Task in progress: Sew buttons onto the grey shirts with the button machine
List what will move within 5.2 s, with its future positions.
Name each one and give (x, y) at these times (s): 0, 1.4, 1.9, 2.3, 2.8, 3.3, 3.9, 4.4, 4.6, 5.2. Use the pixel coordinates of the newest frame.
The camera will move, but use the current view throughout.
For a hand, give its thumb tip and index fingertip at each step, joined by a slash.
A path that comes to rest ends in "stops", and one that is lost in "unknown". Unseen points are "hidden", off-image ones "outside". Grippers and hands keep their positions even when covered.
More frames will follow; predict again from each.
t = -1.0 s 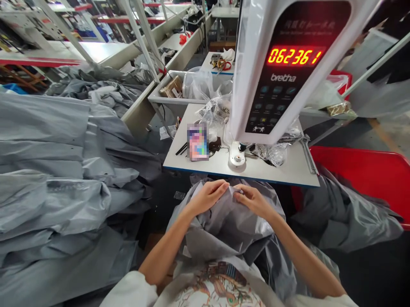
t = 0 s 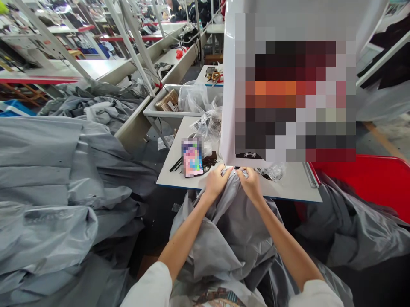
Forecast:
grey shirt: (232, 226) (235, 232) (233, 230) (233, 231) (235, 231) (236, 233) (231, 232) (229, 230) (230, 231) (228, 235)
small metal button: hidden hidden hidden hidden (278, 170) (277, 177) (236, 172) (231, 171) hidden hidden
left hand: (230, 168)/(227, 174) (235, 176)/(235, 172) (235, 176)/(235, 172) (235, 176)/(235, 171) (235, 176)/(235, 171) (235, 176)/(235, 172) (235, 176)/(235, 171) (234, 176)/(234, 171) (233, 177)/(234, 171) (232, 173)/(234, 172)
right hand: (238, 169)/(238, 170) (273, 172)/(268, 170) (273, 169)/(271, 170) (272, 169)/(270, 167) (277, 171)/(277, 169) (283, 177)/(282, 172) (238, 173)/(240, 172) (234, 174)/(233, 173) (235, 176)/(232, 172) (236, 186)/(234, 171)

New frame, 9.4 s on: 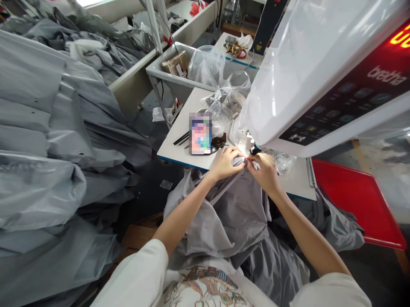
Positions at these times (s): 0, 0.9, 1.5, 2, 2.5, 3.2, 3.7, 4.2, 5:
grey shirt: (231, 215) (230, 218) (227, 222) (226, 221) (228, 223) (232, 219) (234, 234) (240, 240) (233, 221)
left hand: (243, 164)/(245, 158) (243, 164)/(244, 158) (243, 165)/(243, 158) (243, 166)/(244, 158) (242, 166)/(243, 158) (240, 150)/(236, 155) (229, 181)/(222, 181) (239, 194)/(240, 197) (235, 164)/(225, 168)
right hand: (250, 160)/(246, 160) (254, 167)/(248, 161) (251, 159)/(252, 162) (251, 160)/(252, 162) (251, 161)/(252, 162) (262, 161)/(257, 162) (256, 188)/(256, 185) (251, 200)/(248, 198) (285, 140)/(284, 141)

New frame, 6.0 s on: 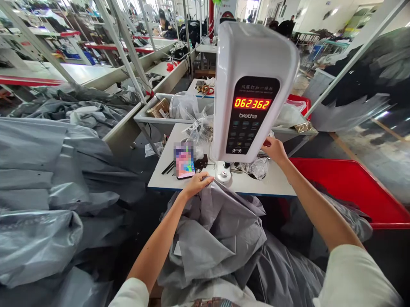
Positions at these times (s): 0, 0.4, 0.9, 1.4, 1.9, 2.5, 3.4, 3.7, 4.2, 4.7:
grey shirt: (221, 235) (217, 234) (215, 231) (216, 233) (219, 235) (220, 226) (220, 226) (220, 225) (223, 225) (221, 228)
small metal button: (263, 146) (233, 172) (222, 173) (223, 174) (223, 174) hidden hidden hidden hidden hidden
left hand: (214, 177)/(207, 183) (213, 177)/(208, 182) (213, 176)/(206, 182) (214, 178)/(206, 186) (225, 188)/(214, 190) (221, 171)/(222, 173) (221, 170)/(220, 167) (219, 172)/(223, 170) (224, 176)/(224, 172) (225, 176)/(223, 172)
right hand: (260, 147)/(259, 146) (234, 173)/(234, 172) (223, 172)/(224, 173) (225, 182)/(222, 181) (227, 180)/(227, 186) (226, 170)/(227, 173) (227, 170)/(228, 172) (229, 171)/(229, 173) (256, 175)/(255, 173) (259, 171)/(253, 172)

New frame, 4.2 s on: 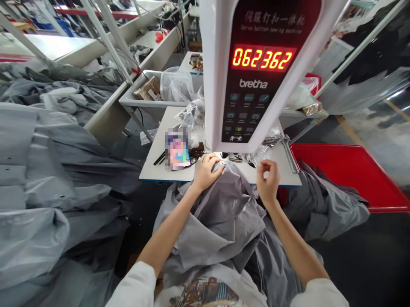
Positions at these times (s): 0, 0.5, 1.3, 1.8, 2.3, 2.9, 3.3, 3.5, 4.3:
grey shirt: (221, 217) (219, 220) (220, 218) (216, 222) stops
small metal button: hidden hidden (265, 159) (229, 159) (234, 157) (224, 160) (220, 161) hidden hidden
right hand: (259, 165)/(257, 163) (261, 160)/(255, 160) (266, 161)/(265, 158) (234, 160)/(230, 160) (240, 158)/(236, 157) (225, 161)/(223, 160) (222, 162)/(219, 160) (222, 165)/(218, 161) (222, 163)/(222, 162)

